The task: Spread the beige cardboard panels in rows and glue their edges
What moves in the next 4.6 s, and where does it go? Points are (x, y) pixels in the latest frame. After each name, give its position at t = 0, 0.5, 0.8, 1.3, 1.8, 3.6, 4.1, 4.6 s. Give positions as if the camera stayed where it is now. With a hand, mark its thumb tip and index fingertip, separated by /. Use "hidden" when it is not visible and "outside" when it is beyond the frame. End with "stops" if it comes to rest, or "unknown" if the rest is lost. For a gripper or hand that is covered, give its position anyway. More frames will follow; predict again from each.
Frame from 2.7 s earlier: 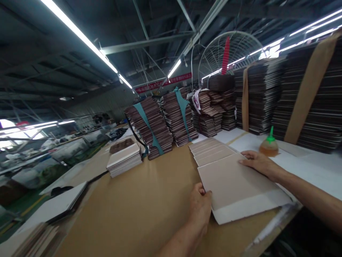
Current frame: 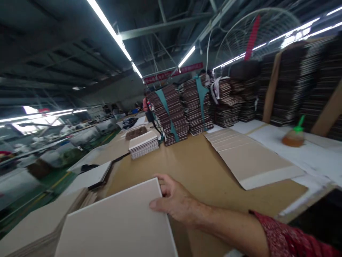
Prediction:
beige cardboard panel: (118, 228) (265, 176) (265, 171) (264, 171) hidden hidden hidden hidden
beige cardboard panel: hidden hidden hidden (123, 225) (123, 225) (274, 181) (272, 183) hidden
right hand: (150, 209)/(153, 180) (264, 150)/(262, 148) (263, 148)/(263, 149) (262, 150)/(264, 148) (178, 229)/(171, 219) (272, 155)/(271, 153) (268, 156)/(268, 154) (185, 219)/(179, 209)

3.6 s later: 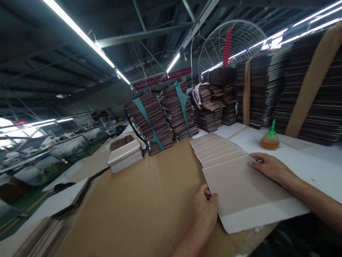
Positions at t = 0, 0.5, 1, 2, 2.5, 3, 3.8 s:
beige cardboard panel: hidden outside outside outside outside (129, 188) (131, 188)
left hand: (213, 196)/(215, 191) (220, 204)/(219, 193) outside outside outside (107, 194)/(106, 193) (123, 190)/(122, 185)
right hand: (250, 161)/(248, 159) (246, 163)/(247, 160) (154, 249)/(152, 235) outside (57, 245)/(77, 222) (137, 168)/(141, 166) (133, 187)/(136, 177)

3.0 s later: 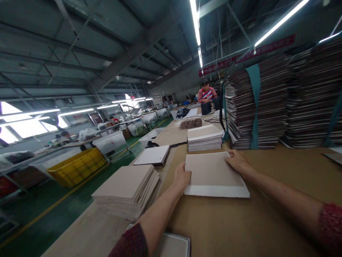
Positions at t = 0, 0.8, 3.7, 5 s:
beige cardboard panel: (168, 248) (168, 248) (212, 183) (211, 182)
left hand: (192, 167)/(191, 165) (203, 171)/(199, 164) (191, 188)/(187, 184) (126, 251)/(127, 229)
right hand: (222, 155)/(224, 154) (211, 172)/(212, 163) (218, 167)/(220, 161) (199, 210)/(199, 195)

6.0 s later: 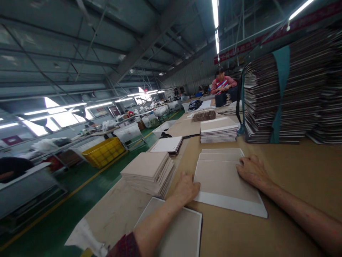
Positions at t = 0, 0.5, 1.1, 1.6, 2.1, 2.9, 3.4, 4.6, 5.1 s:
beige cardboard panel: (174, 234) (174, 234) (172, 256) (187, 235) (226, 197) (227, 200) (227, 200) hidden hidden
beige cardboard panel: hidden hidden hidden hidden (172, 250) (172, 250) outside (220, 230) (228, 233)
left hand: (200, 181)/(197, 177) (150, 230)/(144, 216) (150, 230)/(145, 215) (150, 214)/(151, 200) (197, 182)/(195, 184) (155, 229)/(147, 215) (137, 236)/(138, 229) outside unknown
right hand: (237, 164)/(240, 162) (204, 235)/(201, 230) (195, 222)/(198, 217) (209, 194)/(209, 184) (238, 169)/(239, 163) (212, 241)/(211, 247) outside/(193, 244) (243, 197)/(241, 195) (246, 196)/(243, 190)

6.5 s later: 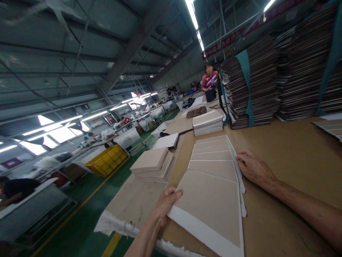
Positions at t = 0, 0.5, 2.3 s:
beige cardboard panel: (209, 211) (209, 202) hidden

